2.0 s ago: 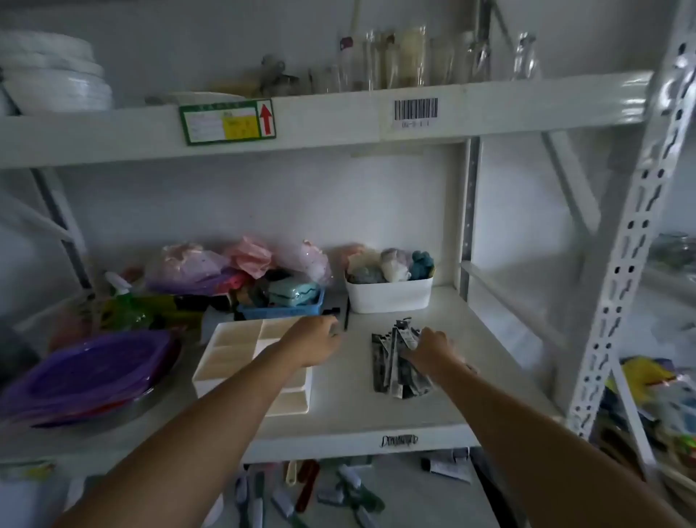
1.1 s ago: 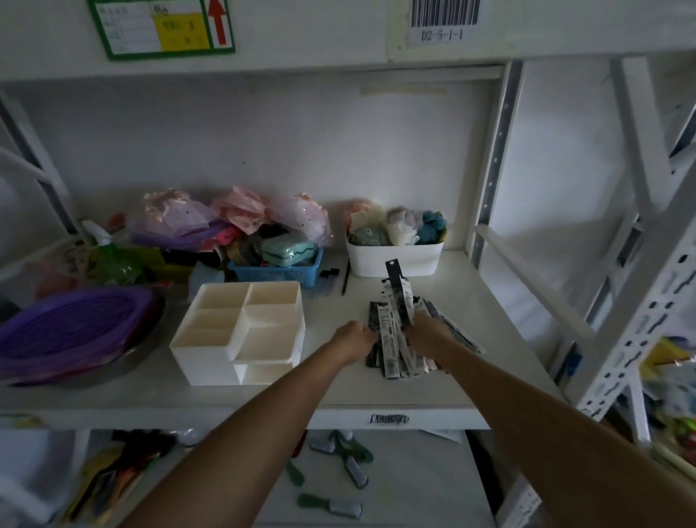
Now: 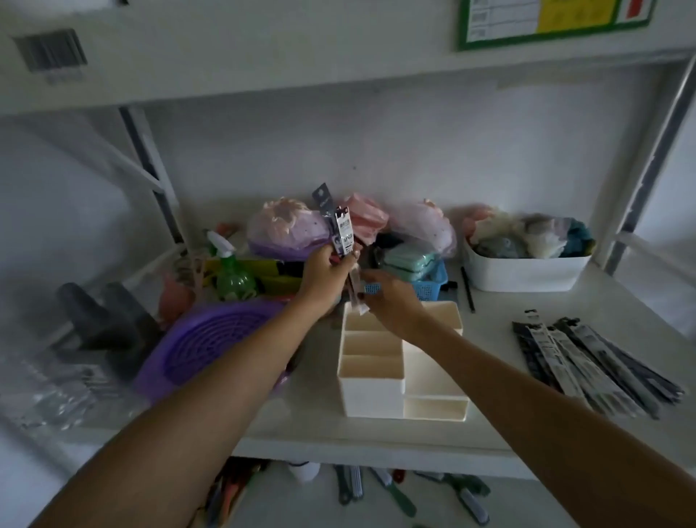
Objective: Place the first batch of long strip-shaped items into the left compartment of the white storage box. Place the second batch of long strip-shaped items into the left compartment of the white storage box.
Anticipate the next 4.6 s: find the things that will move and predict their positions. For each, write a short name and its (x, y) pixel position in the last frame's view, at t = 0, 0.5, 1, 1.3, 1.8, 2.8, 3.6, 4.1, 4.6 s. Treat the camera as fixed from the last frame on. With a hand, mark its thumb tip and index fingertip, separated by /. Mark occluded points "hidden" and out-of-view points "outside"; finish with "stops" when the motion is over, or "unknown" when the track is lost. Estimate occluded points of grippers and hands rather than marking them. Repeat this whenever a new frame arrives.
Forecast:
first bunch of black-and-white strip packets: (344, 246) (343, 245) (348, 301) (358, 308) (395, 317) (395, 317) (395, 317) (395, 317) hidden
second bunch of black-and-white strip packets: hidden hidden hidden hidden hidden (561, 366) (505, 252) (371, 269) (386, 301)
left hand: (354, 251)/(351, 252) (357, 246)/(351, 263) (363, 318)/(351, 309) (353, 302)/(348, 299) (392, 278)/(378, 248) (568, 359)/(562, 387) (500, 281)/(496, 284) (367, 286)/(358, 284) (373, 302)/(366, 299)
right hand: (360, 293)/(357, 271) (433, 302)/(422, 287) (454, 315)/(440, 297) (458, 325)/(447, 309) (516, 324)/(511, 313) (568, 346)/(567, 352) (507, 266)/(503, 260) (369, 276)/(370, 273) (389, 298)/(394, 284)

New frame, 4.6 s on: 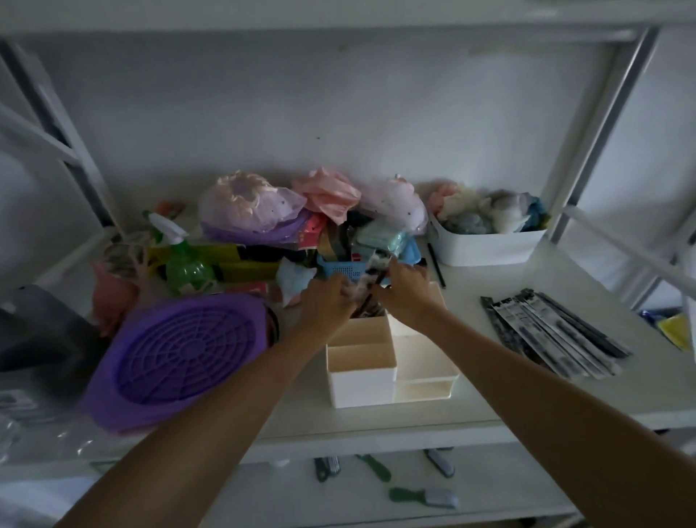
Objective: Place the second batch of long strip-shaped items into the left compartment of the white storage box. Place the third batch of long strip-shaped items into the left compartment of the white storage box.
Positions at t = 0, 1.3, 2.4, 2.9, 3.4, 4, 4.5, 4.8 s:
second bunch of black-and-white strip packets: (368, 285) (373, 298) hidden hidden hidden hidden hidden hidden
fanned bunch of white strip packets: hidden (539, 341) (455, 206) (335, 243) (351, 276) (334, 279) (339, 301) hidden
bunch of white strip packets with black tabs: hidden (571, 336) (555, 285) (409, 211) (400, 222) (368, 240) (363, 276) hidden
left hand: (356, 287)/(347, 284) (539, 329)/(510, 324) (471, 228)/(468, 224) (349, 263)/(344, 256) (365, 283)/(356, 280) (343, 288)/(328, 258) (353, 243)/(362, 233) (339, 272)/(345, 270)
right hand: (374, 283)/(376, 267) (557, 333)/(572, 307) (559, 279)/(555, 282) (410, 202)/(401, 216) (397, 222)/(390, 224) (363, 242)/(365, 235) (355, 288)/(372, 281) (351, 267)/(345, 237)

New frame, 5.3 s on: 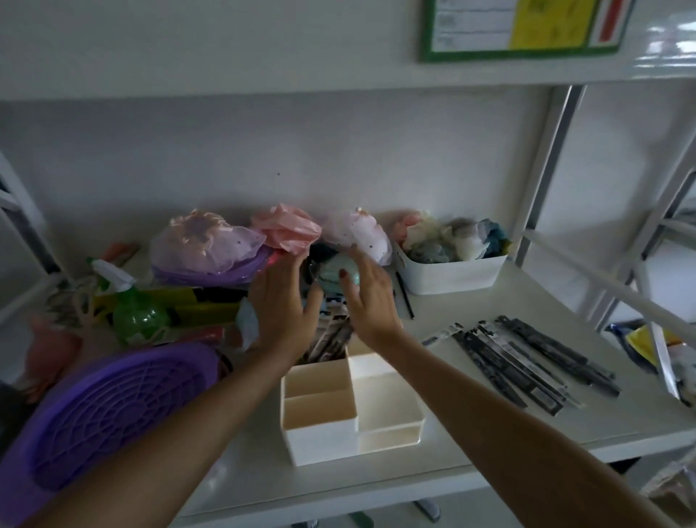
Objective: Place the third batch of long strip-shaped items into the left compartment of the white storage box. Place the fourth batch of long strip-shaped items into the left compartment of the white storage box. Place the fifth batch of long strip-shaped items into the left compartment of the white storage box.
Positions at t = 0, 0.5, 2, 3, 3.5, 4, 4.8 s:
fourth bunch of black-and-white strip packets: hidden (475, 370) (495, 318) (308, 313) (309, 302) (304, 324) hidden
left hand: (313, 282)/(304, 255) (435, 346)/(415, 331) (520, 349)/(516, 349) (315, 328)/(307, 328) (315, 323)/(310, 333) (306, 342)/(296, 321) (544, 387)/(503, 382)
right hand: (343, 269)/(344, 248) (530, 331)/(529, 327) (504, 323)/(496, 321) (321, 317)/(320, 323) (325, 316)/(321, 310) (310, 345)/(294, 312) (574, 370)/(577, 354)

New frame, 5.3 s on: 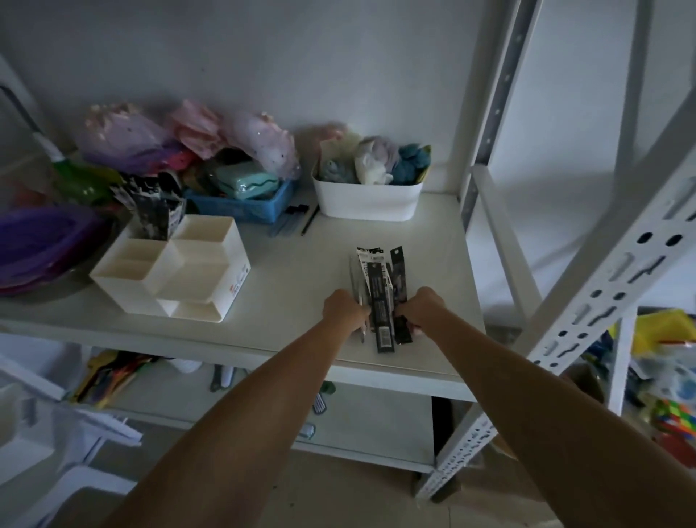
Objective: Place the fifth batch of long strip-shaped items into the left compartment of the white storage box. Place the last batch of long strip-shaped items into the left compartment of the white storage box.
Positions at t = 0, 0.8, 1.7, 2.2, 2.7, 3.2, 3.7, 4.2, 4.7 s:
fifth bunch of black-and-white strip packets: (386, 298) (191, 171) (126, 199) (142, 191) hidden hidden hidden hidden hidden
sixth bunch of black-and-white strip packets: hidden (343, 294) (343, 294) (343, 294) (343, 294) (367, 308) (359, 271) (297, 234) (99, 150)
left hand: (369, 309)/(357, 315) (187, 207)/(198, 203) (138, 230)/(144, 229) (122, 192)/(122, 156) (157, 201)/(147, 156) (354, 294)/(346, 294) (353, 281)/(357, 277) (305, 227)/(298, 227) (135, 157)/(132, 147)
right hand: (393, 310)/(405, 310) (198, 202)/(206, 194) (101, 187)/(109, 144) (147, 220)/(147, 200) (312, 265)/(344, 248) (363, 298)/(389, 277) (355, 266)/(360, 268) (307, 222)/(298, 237) (138, 153)/(151, 154)

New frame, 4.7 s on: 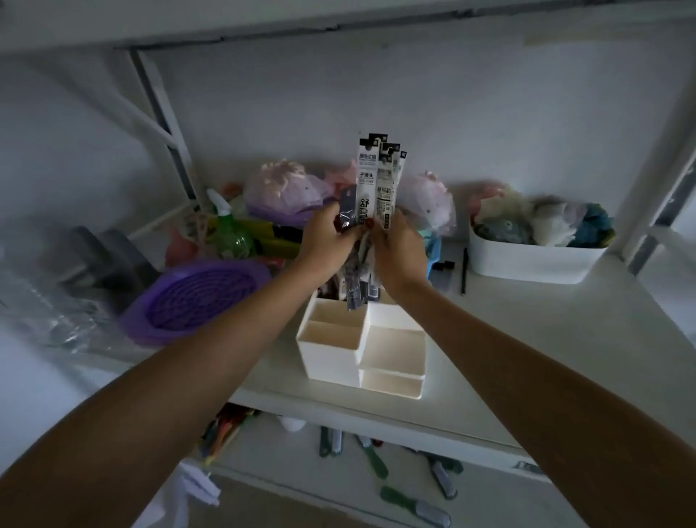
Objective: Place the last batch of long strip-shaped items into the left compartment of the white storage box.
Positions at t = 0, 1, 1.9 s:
sixth bunch of black-and-white strip packets: (370, 220) (341, 240) (335, 279)
left hand: (369, 223)/(360, 211) (339, 243)/(332, 242) (345, 274)/(348, 243)
right hand: (376, 219)/(378, 219) (353, 257)/(370, 258) (350, 279)/(348, 238)

